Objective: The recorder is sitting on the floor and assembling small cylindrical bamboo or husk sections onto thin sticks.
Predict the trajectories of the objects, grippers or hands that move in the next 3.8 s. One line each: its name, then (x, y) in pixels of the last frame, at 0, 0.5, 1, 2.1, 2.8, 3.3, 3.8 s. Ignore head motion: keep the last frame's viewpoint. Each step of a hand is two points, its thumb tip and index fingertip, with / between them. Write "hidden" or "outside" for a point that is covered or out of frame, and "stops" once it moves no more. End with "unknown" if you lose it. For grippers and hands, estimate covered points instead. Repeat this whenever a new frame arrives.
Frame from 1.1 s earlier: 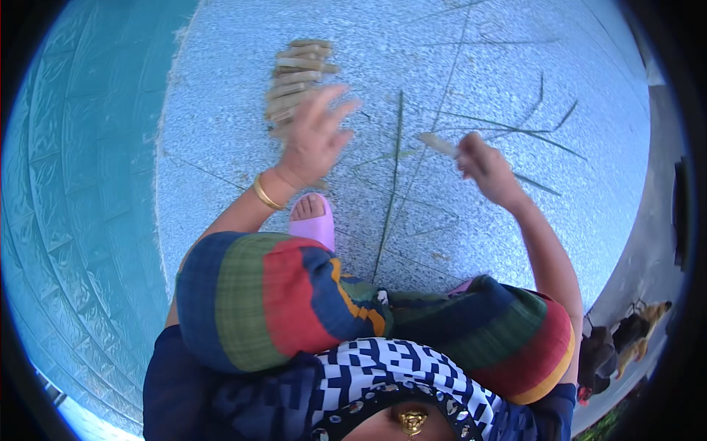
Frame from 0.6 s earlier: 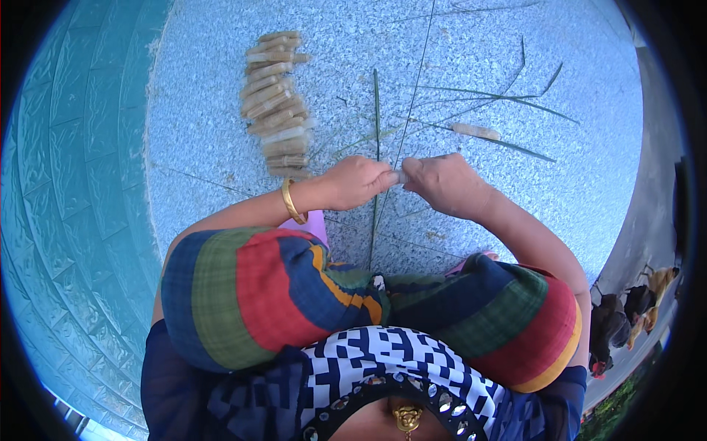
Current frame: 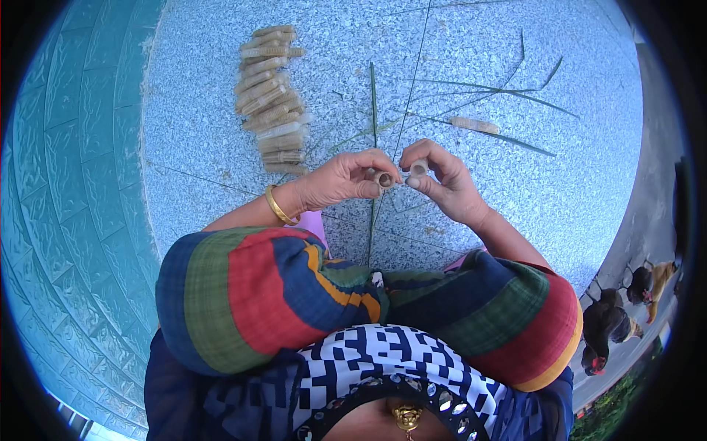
small translucent beige tube: (382, 179) (403, 173) hidden (405, 169) (391, 186) hidden hidden
small translucent beige tube: (475, 126) (475, 126) (475, 126) (475, 126) (475, 126) (470, 124) (400, 179)
short translucent tube section: (419, 170) (426, 181) (593, 251) hidden hidden hidden hidden
left hand: (382, 196)/(398, 183) (393, 185)/(417, 162) (381, 161)/(395, 160) (404, 176)/(408, 158) (382, 190)/(386, 178) (270, 148)/(268, 129) (386, 187)/(400, 164)
right hand: (406, 184)/(406, 168) (410, 190)/(399, 172) (602, 255)/(604, 262) (425, 185)/(427, 168) (402, 202)/(406, 181) (479, 133)/(479, 121) (410, 184)/(400, 184)

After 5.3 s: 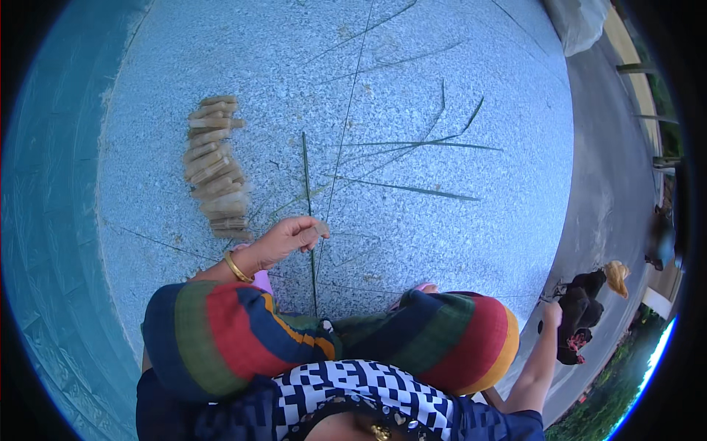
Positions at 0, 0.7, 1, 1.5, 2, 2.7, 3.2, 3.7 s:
small translucent beige tube: (320, 229) (318, 227) (321, 228) (308, 218) (322, 220) (332, 232) (322, 247) (197, 165)
short translucent tube section: hidden (357, 221) (372, 234) (386, 219) (396, 207) hidden hidden hidden
left hand: (316, 233)/(322, 238) (331, 235)/(332, 218) (330, 244)/(337, 221) (310, 223)/(317, 210) (324, 223)/(331, 216) (329, 235)/(333, 229) (322, 249)/(324, 248) (210, 193)/(206, 172)
right hand: (546, 294)/(549, 297) (355, 234)/(348, 223) (365, 238)/(360, 233) (608, 259)/(605, 254) (401, 215)/(400, 202) (350, 238)/(347, 225) (332, 260)/(333, 247) (403, 231)/(395, 213)

